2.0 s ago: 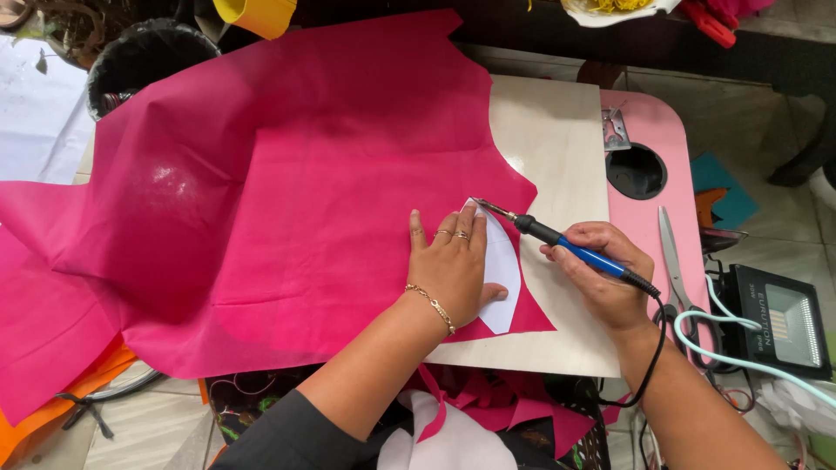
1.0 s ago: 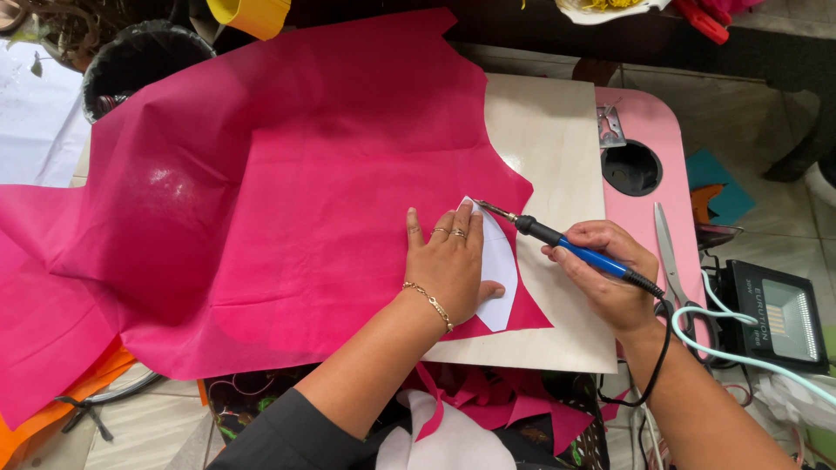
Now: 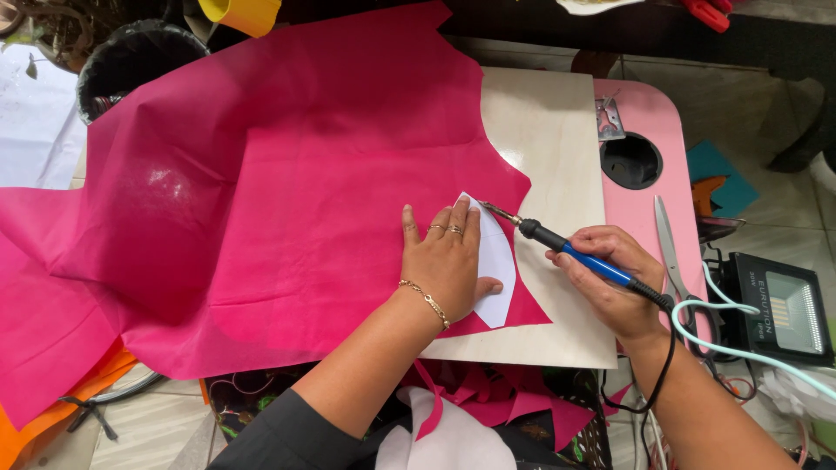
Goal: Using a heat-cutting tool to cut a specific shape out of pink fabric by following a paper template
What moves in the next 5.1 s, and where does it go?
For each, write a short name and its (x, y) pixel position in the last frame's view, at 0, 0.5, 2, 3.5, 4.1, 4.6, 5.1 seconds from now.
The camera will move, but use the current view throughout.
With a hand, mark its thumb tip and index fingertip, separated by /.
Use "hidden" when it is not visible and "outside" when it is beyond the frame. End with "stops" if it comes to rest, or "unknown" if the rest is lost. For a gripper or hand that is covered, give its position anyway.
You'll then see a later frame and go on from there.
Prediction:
blue and black soldering iron: (571, 249) (574, 255) (576, 263) (581, 283) (579, 287) (579, 293) (580, 302)
left hand: (499, 286)/(472, 214) (500, 287)/(472, 213) (499, 288)/(470, 209) (497, 287)/(482, 216) (496, 284)/(489, 222) (496, 284)/(493, 225) (497, 284)/(494, 226)
right hand: (558, 255)/(569, 245) (562, 259)/(574, 251) (567, 267)/(579, 260) (571, 288)/(582, 280) (571, 290)/(580, 283) (572, 299)/(581, 292) (573, 307)/(582, 303)

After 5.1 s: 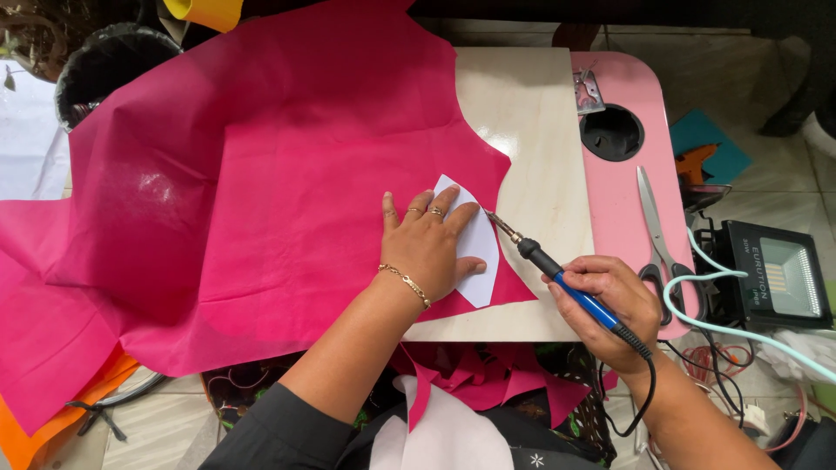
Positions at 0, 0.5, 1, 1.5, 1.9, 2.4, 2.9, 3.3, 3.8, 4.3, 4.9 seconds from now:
blue and black soldering iron: (559, 275) (559, 284) (554, 293) (552, 299) (551, 303) (552, 307) (552, 315) (550, 319) (550, 322) (550, 329) (548, 335)
left hand: (480, 265)/(474, 207) (480, 265)/(474, 207) (481, 263)/(479, 216) (482, 263)/(479, 218) (482, 264)/(481, 217) (480, 263)/(481, 217) (480, 262)/(482, 230) (485, 268)/(483, 230) (486, 271)/(486, 237) stops
right hand: (553, 281)/(561, 276) (553, 289)/(561, 284) (552, 300)/(557, 296) (547, 309)/(557, 304) (545, 312)/(555, 307) (545, 317)/(556, 312) (546, 325)/(557, 321) (544, 328)/(555, 324) (542, 330)/(554, 328) (543, 336)/(555, 334) (541, 345)/(554, 344)

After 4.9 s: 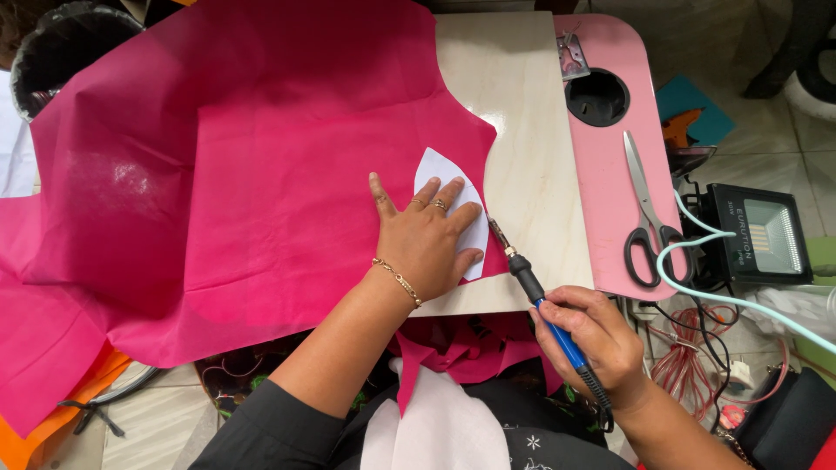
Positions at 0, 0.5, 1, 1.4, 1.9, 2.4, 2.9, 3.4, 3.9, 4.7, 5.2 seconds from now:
blue and black soldering iron: (539, 302) (538, 308) (539, 315) (538, 317) (538, 319) (536, 324) (536, 330) (534, 335) (531, 335) (530, 327) (529, 334)
left hand: (479, 251)/(474, 212) (480, 251)/(474, 213) (479, 251)/(472, 221) (478, 250)/(475, 224) stops
right hand: (533, 312)/(545, 310) (534, 318)/(543, 315) (533, 324)/(543, 323) (532, 326)/(544, 324) (531, 330)/(542, 326) (531, 335)/(540, 332) (531, 341)/(540, 338) (530, 346)/(538, 344) (528, 347)/(535, 343) (524, 335)/(532, 332) (523, 345)/(531, 341)

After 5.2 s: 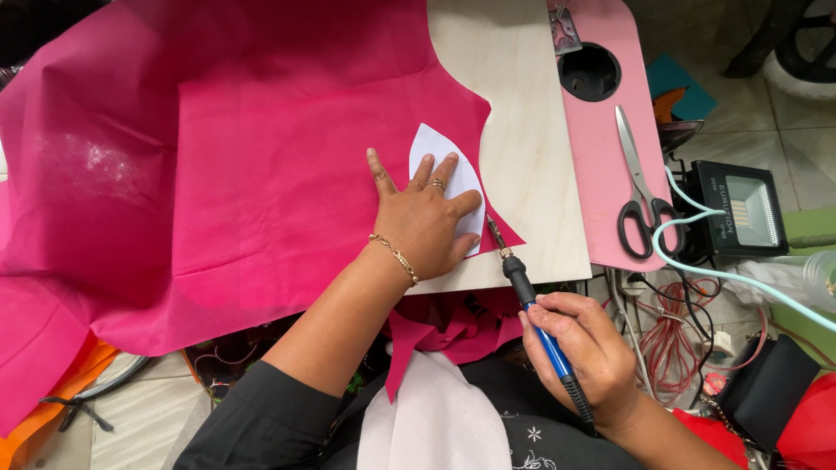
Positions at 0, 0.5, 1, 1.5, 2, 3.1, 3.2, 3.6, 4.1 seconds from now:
blue and black soldering iron: (530, 305) (530, 301) (530, 309) (530, 308) (527, 314) (527, 325) (527, 327) (526, 333) (528, 337)
right hand: (525, 317)/(533, 311) (524, 310)/(532, 307) (525, 321)/(532, 316) (524, 319)/(531, 313) (523, 326)/(530, 321) (520, 340)/(529, 332) (520, 341)/(529, 335) (520, 345)/(530, 339) (520, 351)/(529, 344)

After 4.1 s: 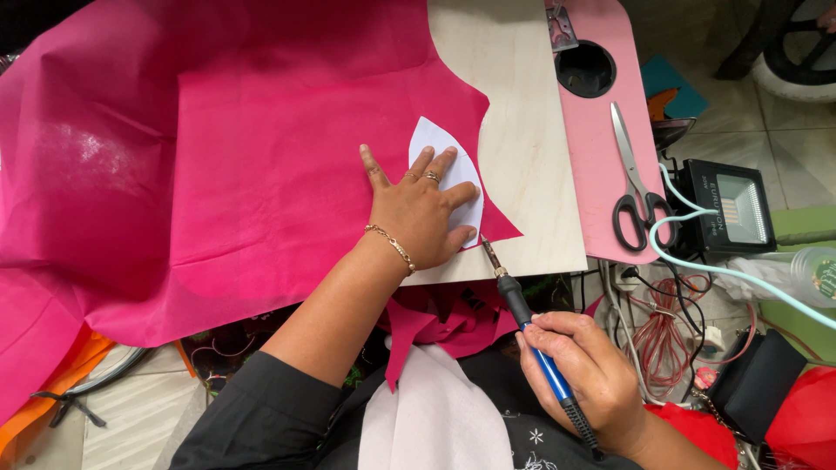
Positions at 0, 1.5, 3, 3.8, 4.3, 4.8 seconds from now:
blue and black soldering iron: (526, 324) (529, 325) (554, 279) (532, 266) (528, 265) (526, 273)
white paper petal template: (455, 176) (454, 177) (459, 155) stops
left hand: (474, 229)/(471, 198) (474, 233)/(472, 196) (484, 194)/(482, 166) stops
right hand: (519, 338)/(528, 330) (522, 339)/(533, 337) (547, 288)/(558, 285) (527, 268)/(532, 271) (521, 269)/(529, 271) (519, 279)/(525, 279)

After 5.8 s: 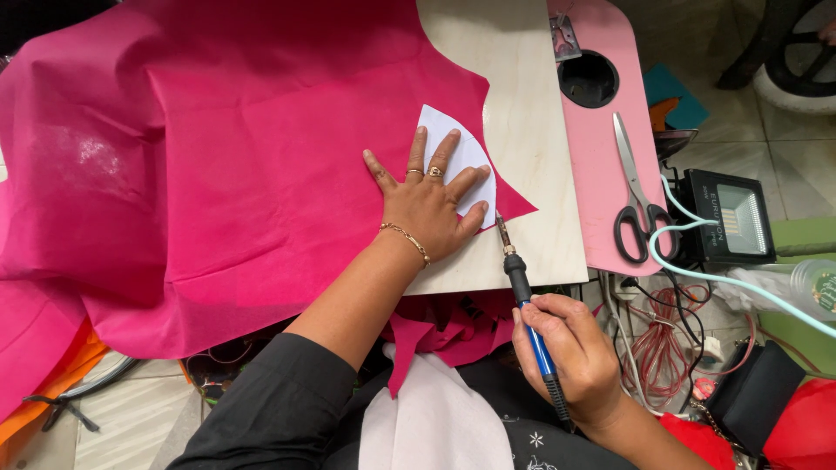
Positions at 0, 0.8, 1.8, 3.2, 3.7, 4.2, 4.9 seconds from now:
blue and black soldering iron: (525, 304) (526, 315) (528, 325) (557, 138) (557, 146) (535, 284) (526, 288)
right hand: (518, 312)/(526, 310) (517, 324)/(526, 323) (519, 335)/(526, 332) (507, 184)/(543, 145) (510, 191)/(542, 156) (523, 304)/(526, 292) (515, 308)/(519, 296)

